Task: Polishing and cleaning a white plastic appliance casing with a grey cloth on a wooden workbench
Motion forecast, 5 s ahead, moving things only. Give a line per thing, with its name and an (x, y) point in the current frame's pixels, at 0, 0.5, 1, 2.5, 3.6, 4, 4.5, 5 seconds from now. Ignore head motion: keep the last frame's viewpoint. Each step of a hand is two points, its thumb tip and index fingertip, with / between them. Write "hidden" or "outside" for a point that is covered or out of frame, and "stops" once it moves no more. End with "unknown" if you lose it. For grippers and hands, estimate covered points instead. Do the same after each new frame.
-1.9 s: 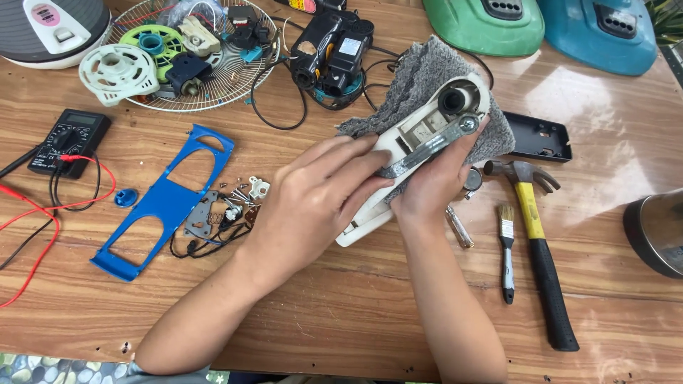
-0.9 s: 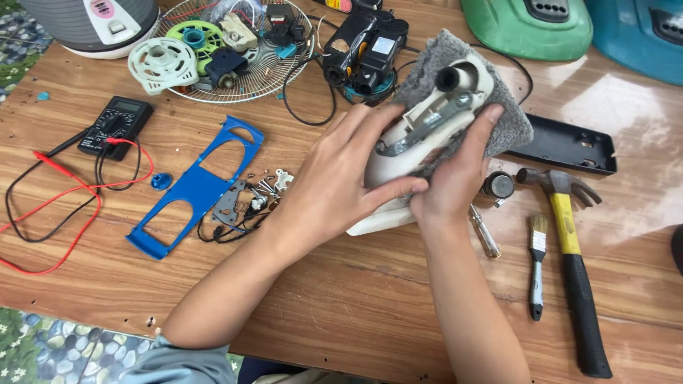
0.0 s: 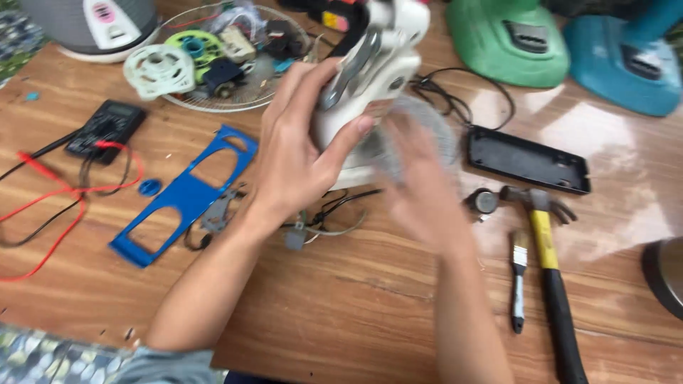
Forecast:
white plastic fan stand casing: (357, 117) (385, 126) (391, 113) (351, 92) (403, 128) (397, 126) (406, 123) (401, 121)
grey cloth: (418, 139) (434, 134) (532, 139) (379, 155) (384, 194) (383, 189) (383, 194) (376, 189)
left hand: (367, 117)/(343, 63) (393, 133)/(370, 81) (343, 99)/(319, 65) (284, 88)/(327, 85) (333, 101)/(333, 103) (327, 97)/(332, 103) (321, 100)/(332, 115) (319, 100)/(332, 119)
right hand: (371, 171)/(375, 115) (395, 144)/(388, 114) (589, 133)/(558, 97) (377, 189)/(380, 145) (340, 207)/(329, 175) (328, 189)/(332, 150) (362, 160)/(339, 146) (370, 155)/(363, 134)

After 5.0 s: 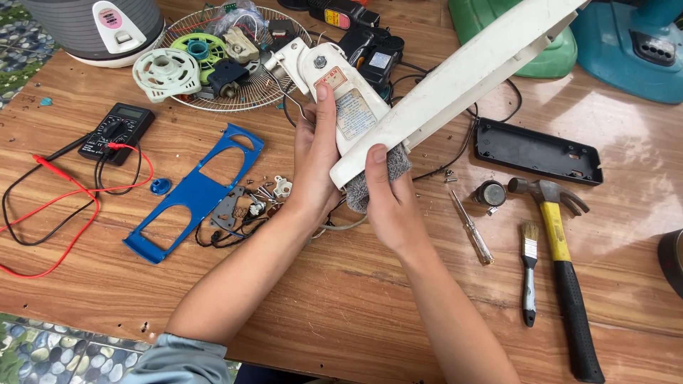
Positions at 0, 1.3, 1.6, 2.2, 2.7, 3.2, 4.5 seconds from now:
white plastic fan stand casing: (406, 107) (342, 84) (401, 114) (452, 137) (437, 134) (353, 77) (423, 98)
grey cloth: (382, 176) (514, 128) (610, 190) (553, 145) (525, 146) (476, 94) (525, 127)
left hand: (324, 88)/(337, 108) (269, 75)/(287, 78) (323, 96)/(361, 97) (363, 114)/(364, 100) (350, 109)/(350, 103) (285, 73)/(297, 70) (330, 93)/(358, 94)
right hand: (375, 141)/(368, 123) (637, 191)/(602, 72) outside (519, 196)/(572, 182) (576, 180)/(599, 163) (557, 111)/(521, 71) (628, 161)/(617, 135)

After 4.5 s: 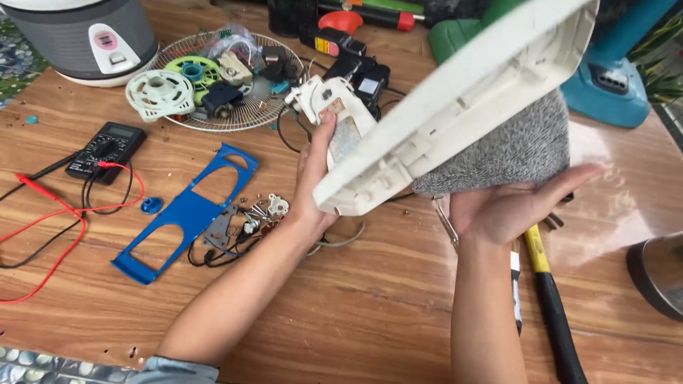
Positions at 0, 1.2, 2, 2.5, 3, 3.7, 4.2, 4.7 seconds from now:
white plastic fan stand casing: (416, 123) (425, 151) (441, 171) (440, 186) (423, 168) (428, 161) (441, 177) (438, 170)
grey cloth: (507, 149) (488, 142) (472, 124) (478, 127) (432, 126) (435, 124) (502, 119) (635, 179)
left hand: (331, 118)/(356, 118) (350, 129)/(352, 137) (364, 132)/(359, 128) (360, 146)/(345, 115) (344, 133)/(338, 117) (350, 124)/(346, 108) (351, 126)/(348, 110) (353, 120)/(358, 114)
right hand: (598, 181)/(585, 157) (511, 134)/(531, 126) (507, 151)/(503, 143) (492, 158)/(488, 149) (443, 167)/(441, 157) (452, 154)/(449, 146) (556, 169)/(544, 148) outside

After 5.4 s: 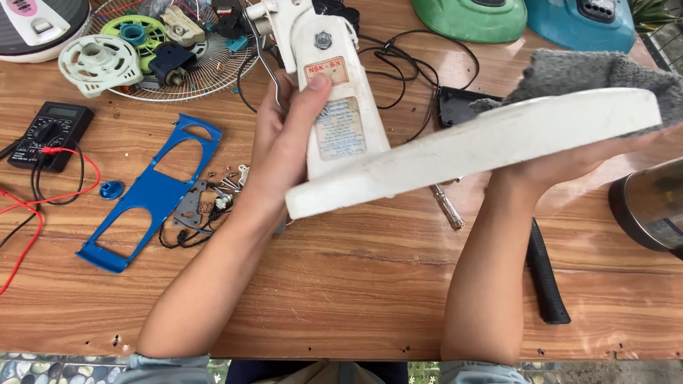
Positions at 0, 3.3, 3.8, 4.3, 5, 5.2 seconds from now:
white plastic fan stand casing: (406, 144) (364, 161) (353, 166) (346, 162) (338, 187) (338, 187)
grey cloth: (592, 80) hidden (562, 95) (553, 85) (394, 119) (367, 120)
left hand: (326, 83)/(319, 86) (354, 200)/(394, 191) (319, 210)/(352, 207) (294, 196)/(338, 202) (363, 136)/(363, 128) (347, 120)/(345, 120)

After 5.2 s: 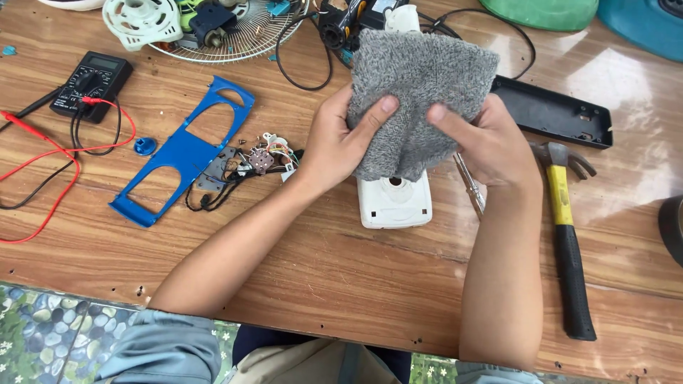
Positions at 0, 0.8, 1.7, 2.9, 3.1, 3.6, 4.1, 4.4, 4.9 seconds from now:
white plastic fan stand casing: (393, 179) (385, 138) (374, 133) (371, 150) (377, 148) (488, 128) (405, 177) (389, 165) (385, 160)
grey cloth: (418, 101) (546, 98) (609, 121) (399, 125) (389, 127) (522, 125) (409, 156) (409, 158) (515, 102)
left hand: (397, 99)/(394, 99) (384, 235)/(405, 200) (420, 119)/(450, 123) (356, 124)/(343, 137) (349, 131)/(342, 142) (360, 142)/(355, 128) (327, 114)/(328, 104) (326, 87)/(324, 90) (308, 147)/(281, 137)
right hand: (424, 101)/(418, 89) (597, 68)/(609, 75) outside (395, 104)/(421, 71) (366, 106)/(399, 85) (542, 68)/(585, 47) (380, 129)/(396, 106) (382, 136)/(407, 119) (550, 84)/(561, 128)

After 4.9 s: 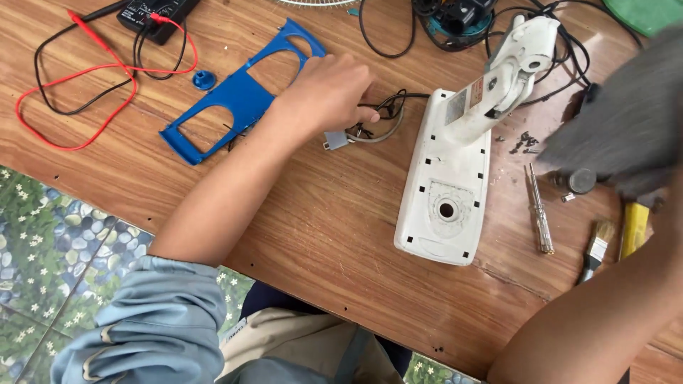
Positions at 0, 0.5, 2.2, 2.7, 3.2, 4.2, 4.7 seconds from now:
white plastic fan stand casing: (457, 155) (457, 161) (469, 161) (461, 153) stops
grey cloth: (624, 123) (517, 186) outside outside outside outside outside
wiring harness with switches and black cord: (326, 126) (325, 111) stops
left hand: (375, 121)/(349, 104) (464, 178)/(446, 109) (494, 268)/(518, 203) (417, 248)/(477, 217) (400, 205)/(476, 216) (433, 272)/(482, 219) (440, 271)/(489, 225)
right hand: (681, 112)/(674, 167) (511, 138)/(505, 169) outside outside outside outside outside

